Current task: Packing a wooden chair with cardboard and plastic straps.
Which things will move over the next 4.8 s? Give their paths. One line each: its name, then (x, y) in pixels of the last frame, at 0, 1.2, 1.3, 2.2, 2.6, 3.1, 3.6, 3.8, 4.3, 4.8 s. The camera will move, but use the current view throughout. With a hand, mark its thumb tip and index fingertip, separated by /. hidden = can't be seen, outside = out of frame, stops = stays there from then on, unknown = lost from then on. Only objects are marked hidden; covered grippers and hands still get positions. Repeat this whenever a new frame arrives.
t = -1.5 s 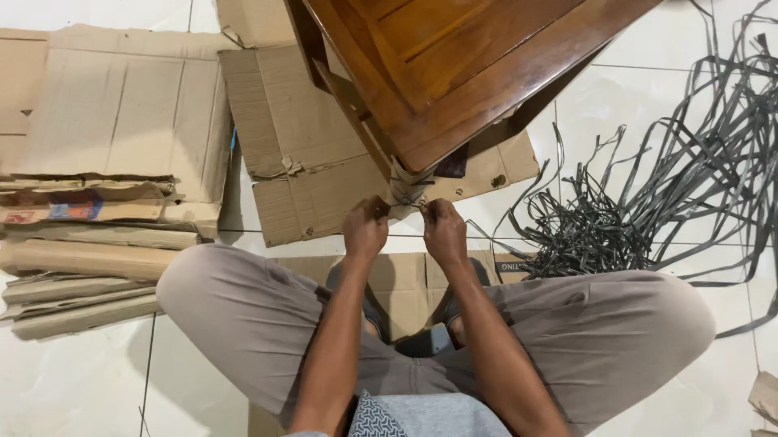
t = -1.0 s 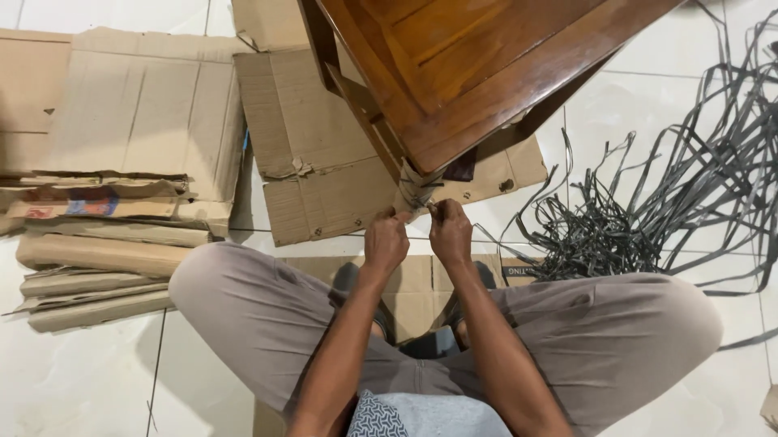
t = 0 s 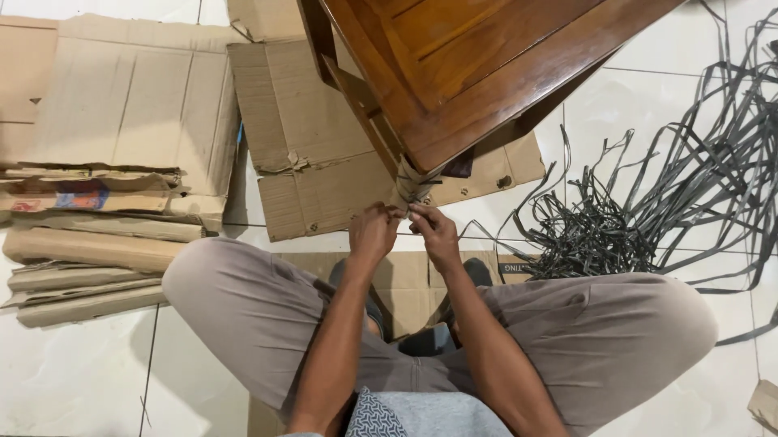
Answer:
left hand: (395, 219)/(400, 217) (399, 210)/(398, 210) (400, 211)/(400, 210) (405, 219)/(404, 213) (404, 213)/(402, 210) (399, 210)/(399, 203) (400, 209)/(398, 201) (408, 214)/(401, 206) (405, 211)/(399, 207) (424, 232)/(414, 238)
right hand: (413, 216)/(412, 206) (407, 215)/(403, 212) (411, 215)/(408, 214) (406, 217)/(406, 209) (405, 217)/(407, 211) (410, 216)/(413, 213) (405, 222)/(408, 225) (406, 225)/(408, 224) (403, 228)/(407, 224) (424, 237)/(424, 231)

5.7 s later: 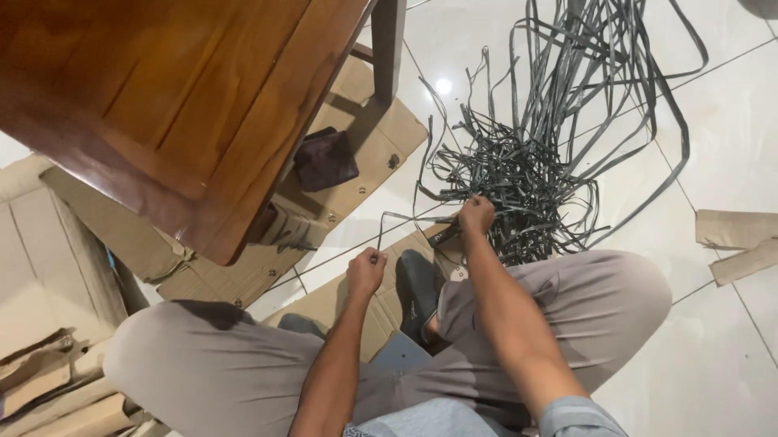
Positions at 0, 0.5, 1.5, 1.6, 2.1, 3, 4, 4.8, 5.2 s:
black plastic strap: (474, 198) (434, 195) (346, 236) (344, 237) (327, 221) (314, 226) (312, 238) stops
left hand: (384, 258)/(382, 259) (388, 246)/(386, 247) (331, 233)/(336, 230) (324, 239)/(331, 236) (283, 246)/(293, 244) (288, 234)/(284, 216) (311, 244)/(308, 242) (319, 244)/(317, 245) (320, 247)/(317, 251)
right hand: (472, 200)/(471, 199) (429, 191)/(439, 185) (355, 235)/(362, 237) (356, 235)/(365, 236) (362, 179)/(367, 184) (323, 206)/(323, 208) (318, 239)/(319, 241) (316, 267)/(317, 270) (325, 237)/(328, 233)

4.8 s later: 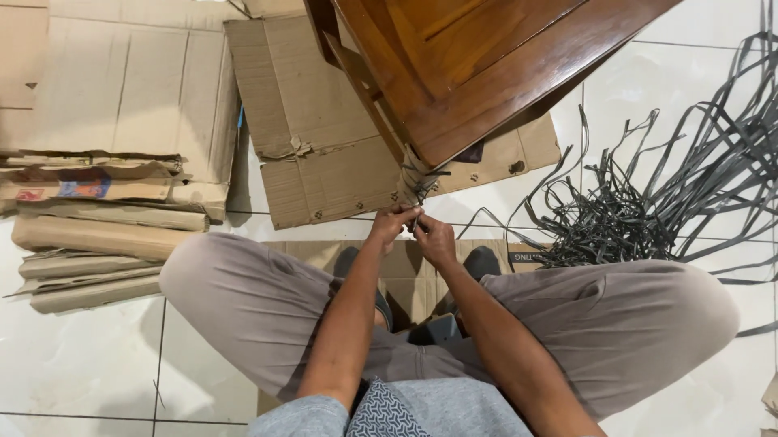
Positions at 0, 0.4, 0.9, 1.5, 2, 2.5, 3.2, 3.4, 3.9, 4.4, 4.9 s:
left hand: (423, 209)/(415, 209) (420, 212)/(413, 214) (417, 218)/(409, 223) (414, 224)/(413, 217) (409, 214)/(406, 208) (414, 210)/(410, 209) (408, 213)/(407, 209) (409, 212)/(405, 208) (397, 212)/(398, 217) (400, 195)/(400, 199) (410, 204)/(403, 198)
right hand: (415, 226)/(414, 229) (434, 205)/(434, 204) (421, 231)/(422, 230) (412, 207)/(420, 208) (416, 213)/(417, 214) (419, 226)/(417, 228) (414, 217)/(419, 208) (418, 213)/(418, 213) (413, 210)/(412, 210) stops

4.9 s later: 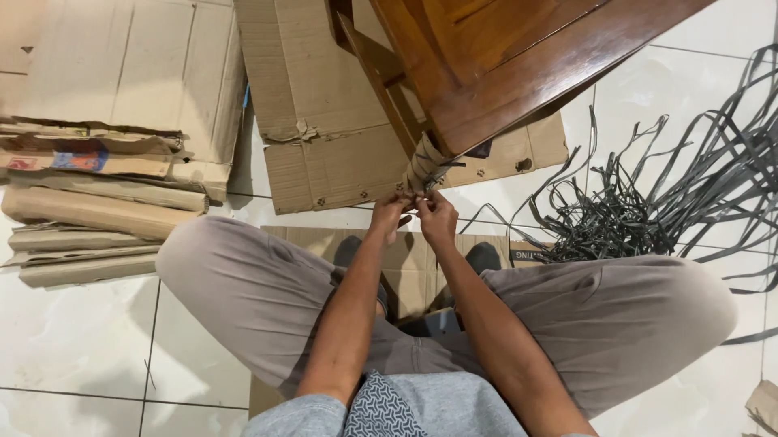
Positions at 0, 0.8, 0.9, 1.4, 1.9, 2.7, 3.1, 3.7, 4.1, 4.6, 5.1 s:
right hand: (420, 201)/(421, 200) (432, 196)/(438, 194) (434, 194)/(439, 193) (435, 193)/(440, 196) (417, 207)/(417, 211) (420, 195)/(422, 196) (416, 198)/(419, 194) (419, 198)/(415, 195) (418, 197)/(417, 195) (418, 195)/(422, 196) (417, 198)/(415, 194)

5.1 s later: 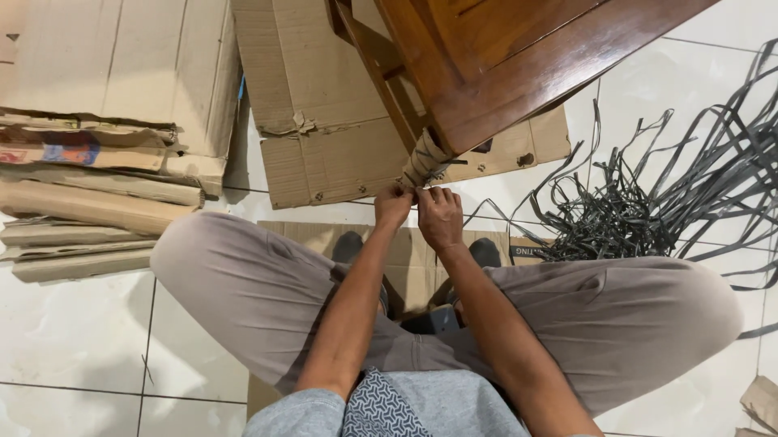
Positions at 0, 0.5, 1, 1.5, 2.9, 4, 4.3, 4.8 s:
left hand: (412, 192)/(409, 191) (411, 194)/(411, 195) (411, 195)/(412, 194) (415, 196)/(413, 191) (414, 190)/(412, 186) (426, 182)/(420, 194) (441, 197)/(434, 204) (464, 221)/(463, 224)
right hand: (420, 195)/(418, 192) (422, 193)/(421, 193) (423, 193)/(420, 192) (421, 196)/(420, 192) (427, 194)/(424, 198) (473, 187)/(471, 191) (498, 204)/(499, 207) (538, 215)/(539, 213)

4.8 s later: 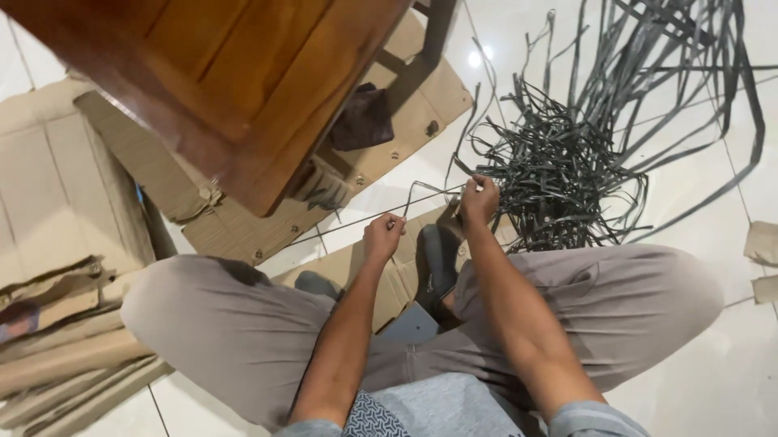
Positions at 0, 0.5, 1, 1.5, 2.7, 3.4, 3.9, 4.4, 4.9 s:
black plastic strap: hidden (481, 174) (398, 192) (392, 192) (352, 207) (353, 206) (353, 211) (364, 204) (350, 218)
left hand: (401, 221)/(402, 223) (405, 221)/(405, 224) (397, 202)/(400, 203) (401, 206)/(406, 220) (312, 209)/(313, 205) (316, 206)/(313, 184) (322, 215)/(322, 213) (329, 215)/(329, 214) (350, 218)/(347, 220)
right hand: (473, 182)/(474, 179) (477, 181)/(476, 171) (404, 224)/(402, 221) (403, 200)/(402, 197) (368, 184)/(367, 185) (360, 186)/(359, 185) (371, 188)/(373, 185) (376, 206)/(378, 204) (356, 235)/(360, 233)

